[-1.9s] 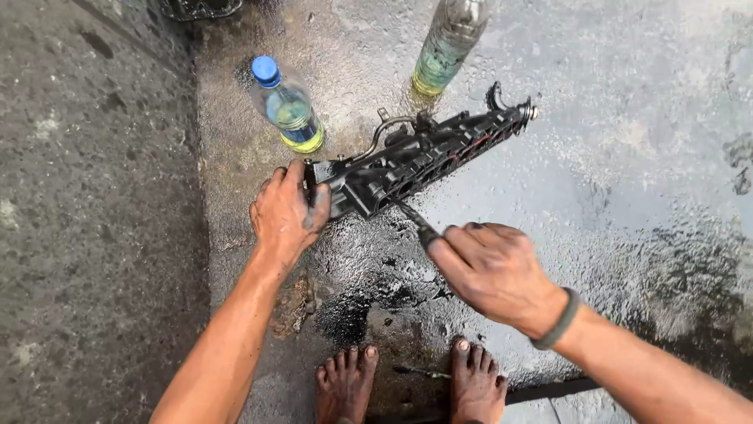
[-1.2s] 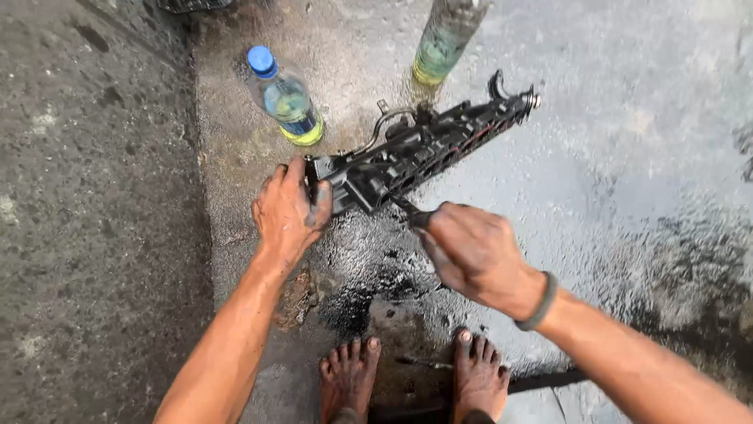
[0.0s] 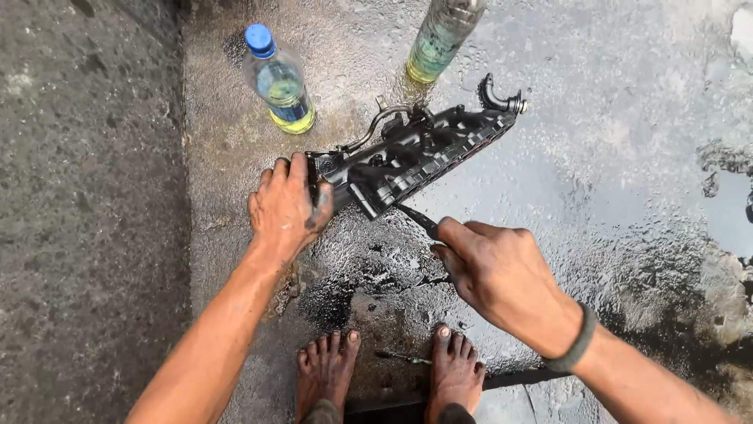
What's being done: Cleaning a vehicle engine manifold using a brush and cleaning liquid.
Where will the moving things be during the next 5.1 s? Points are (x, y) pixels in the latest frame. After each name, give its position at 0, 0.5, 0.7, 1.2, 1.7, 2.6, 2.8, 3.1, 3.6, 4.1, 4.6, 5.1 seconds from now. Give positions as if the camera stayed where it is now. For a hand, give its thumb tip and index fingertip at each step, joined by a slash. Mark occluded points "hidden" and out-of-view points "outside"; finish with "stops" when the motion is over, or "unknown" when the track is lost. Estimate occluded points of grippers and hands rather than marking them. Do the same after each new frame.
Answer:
black engine intake manifold: (414, 159) (416, 158) (415, 164) (414, 172) (411, 161) (402, 213) (408, 221) (408, 215) (487, 143) (446, 134) (433, 99) (324, 163)
black toothbrush: (424, 224) (403, 211) (415, 218) (408, 222) (477, 254) (533, 247) (537, 246) (530, 250) (544, 252) (541, 249) (530, 248) (519, 249)
left hand: (324, 187)/(298, 157) (325, 186)/(299, 155) (323, 188)/(301, 168) (329, 199)/(305, 171) (326, 184)/(296, 172) (332, 260)/(309, 220) (387, 215)/(375, 170) (403, 157)/(397, 144) (435, 139)/(424, 98) (378, 114)/(363, 77) (364, 105)/(343, 14) (283, 224)/(225, 184)
right hand: (443, 249)/(445, 245) (430, 239)/(427, 240) (460, 238)/(445, 251) (430, 249)/(424, 239) (498, 272)/(501, 266) (548, 259)/(550, 255) (553, 263)/(557, 257) (545, 267)/(549, 262) (559, 268)/(563, 263) (558, 267)/(561, 262) (547, 266)/(550, 260) (536, 265)/(539, 257)

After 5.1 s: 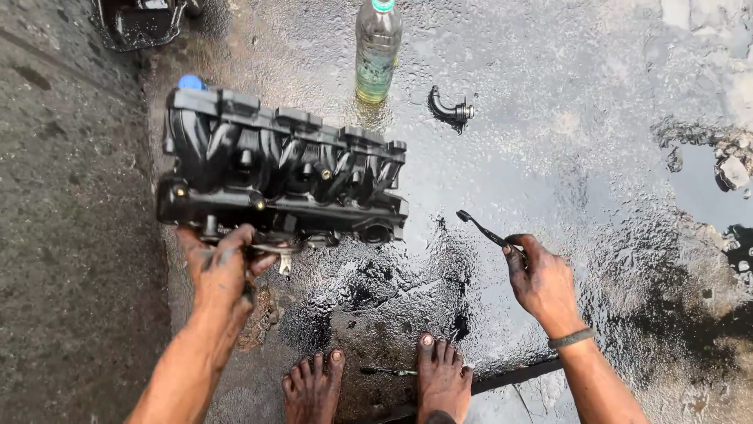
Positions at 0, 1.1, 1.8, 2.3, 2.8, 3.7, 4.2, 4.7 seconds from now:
black engine intake manifold: (282, 171) (292, 219) (290, 223) (289, 224) (292, 227) (294, 226) (293, 231) (290, 225)
black toothbrush: (491, 234) (426, 244) (418, 253) (409, 247) (414, 248) (411, 243) (403, 246) (436, 237)
left hand: (249, 232)/(194, 200) (248, 246)/(253, 257) (248, 248)/(248, 255) (245, 246)/(248, 254) (242, 249)/(250, 256) (246, 248)/(257, 252) (249, 248)/(255, 258) (250, 255)/(250, 261)
right hand: (508, 249)/(512, 241) (451, 252)/(447, 253) (426, 243)/(423, 255) (423, 254)/(424, 249) (426, 248)/(419, 231) (428, 243)/(425, 244) (401, 250)/(402, 242) (451, 239)/(453, 231)

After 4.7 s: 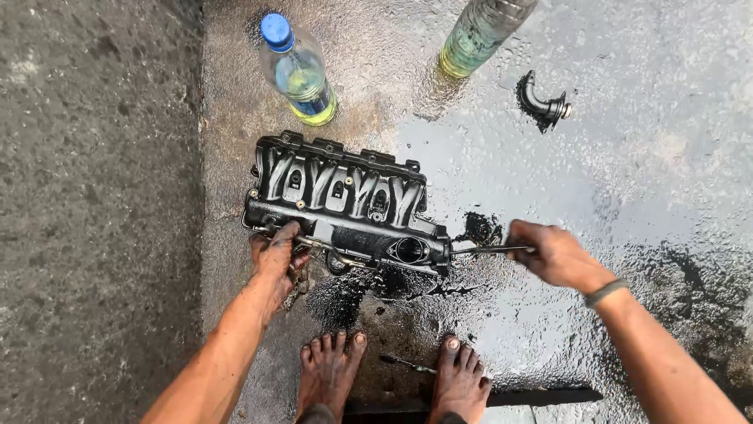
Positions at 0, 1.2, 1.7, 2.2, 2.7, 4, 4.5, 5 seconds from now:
black engine intake manifold: (341, 203) (345, 203) (351, 209) (365, 212) (367, 215) (318, 202) (311, 204) (312, 202)
black toothbrush: (494, 249) hidden (516, 229) stops
open plastic bottle with teal neck ring: (482, 33) (576, 177) (588, 363) (586, 345) (571, 330) (541, 184) (510, 162) (514, 186)
left hand: (296, 226)/(294, 231) (303, 234)/(280, 232) (307, 238)/(295, 237) (307, 237)/(306, 240) (307, 239)/(307, 248) (263, 223)/(247, 211) (246, 216)/(252, 219) (245, 222)/(256, 230)
right hand: (511, 255)/(515, 248) (607, 170)/(615, 146) (538, 345)/(542, 291) (534, 344)/(541, 280) (531, 336)/(531, 272) (538, 190)/(584, 156) (512, 169)/(544, 132) (509, 215)/(566, 143)

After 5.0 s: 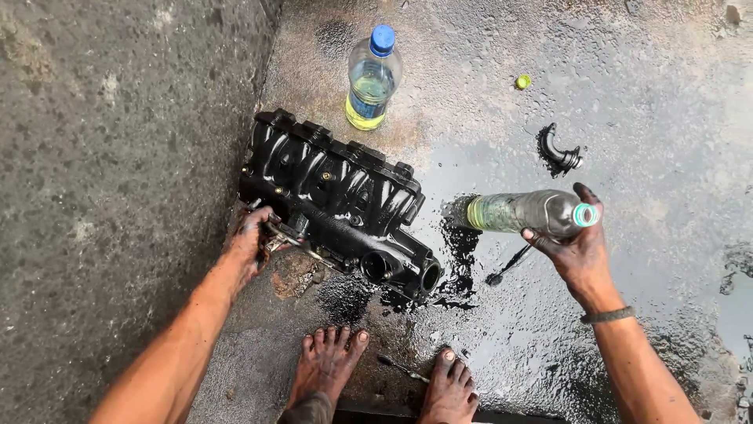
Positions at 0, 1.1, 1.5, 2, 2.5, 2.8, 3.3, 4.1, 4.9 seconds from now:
black engine intake manifold: (335, 200) (343, 210) (333, 202) (333, 203) (340, 203) (352, 207) (364, 212) stops
black toothbrush: (514, 260) (514, 260) (514, 260) (512, 253) (494, 272) (462, 269) (472, 303) (465, 301) (472, 298)
left hand: (270, 207)/(277, 217) (293, 234)/(292, 243) (286, 231)/(291, 240) (288, 230)/(291, 236) (294, 228)/(290, 234) (304, 219)/(284, 217) (321, 213)/(313, 214) (322, 226)/(311, 224) (321, 229)/(318, 236)
right hand: (524, 236)/(577, 184) (462, 253)/(459, 244) (548, 253)/(539, 233) (542, 255)/(534, 244) (529, 291)/(524, 278) (483, 281)/(476, 273) (493, 325)/(488, 318) (472, 319)/(468, 310) (482, 317)/(488, 313)

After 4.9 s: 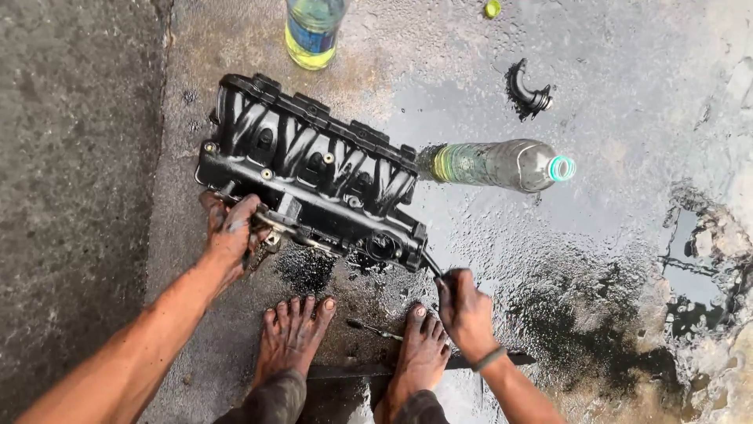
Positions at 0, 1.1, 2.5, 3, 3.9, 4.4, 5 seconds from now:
black engine intake manifold: (312, 171) (323, 183) (318, 181) stops
black toothbrush: (434, 267) (446, 287) (442, 286) (439, 293) (429, 296) (429, 295) (429, 286)
left hand: (257, 201)/(255, 210) (264, 200)/(235, 188) (259, 201)/(232, 192) (254, 203)/(230, 189) (251, 202)/(242, 193) (244, 206)/(251, 200) (255, 202)/(229, 190)
right hand: (445, 283)/(451, 279) (464, 288)/(463, 290) (457, 302)/(463, 292) (452, 299)/(467, 302) (439, 302)/(448, 301) (438, 294)/(434, 292) (439, 286)/(436, 290)

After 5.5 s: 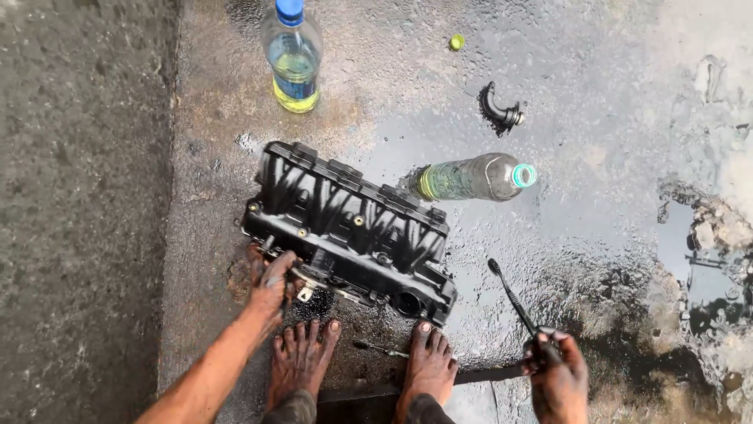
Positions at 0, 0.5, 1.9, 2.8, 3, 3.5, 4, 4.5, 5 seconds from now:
black engine intake manifold: (349, 232) (349, 231) (335, 248) (333, 228) (330, 232) (332, 237) (347, 241) (335, 217) (341, 214)
black toothbrush: (518, 306) (477, 269) (465, 274) (454, 273) (453, 275) (450, 276) (462, 271) (496, 268) (450, 286)
left hand: (296, 253)/(285, 252) (290, 262)/(294, 271) (277, 275)/(279, 279) (274, 243)/(254, 238) (274, 243)/(255, 243) (273, 238)/(249, 240) (288, 263)/(264, 255) (286, 239)/(269, 239) (290, 242)/(290, 246)
right hand: (544, 339)/(538, 331) (469, 306)/(469, 285) (452, 310)/(457, 293) (441, 304)/(442, 291) (441, 306)/(442, 292) (440, 307)/(441, 295) (454, 306)/(453, 294) (514, 311)/(515, 287) (459, 287)/(458, 287)

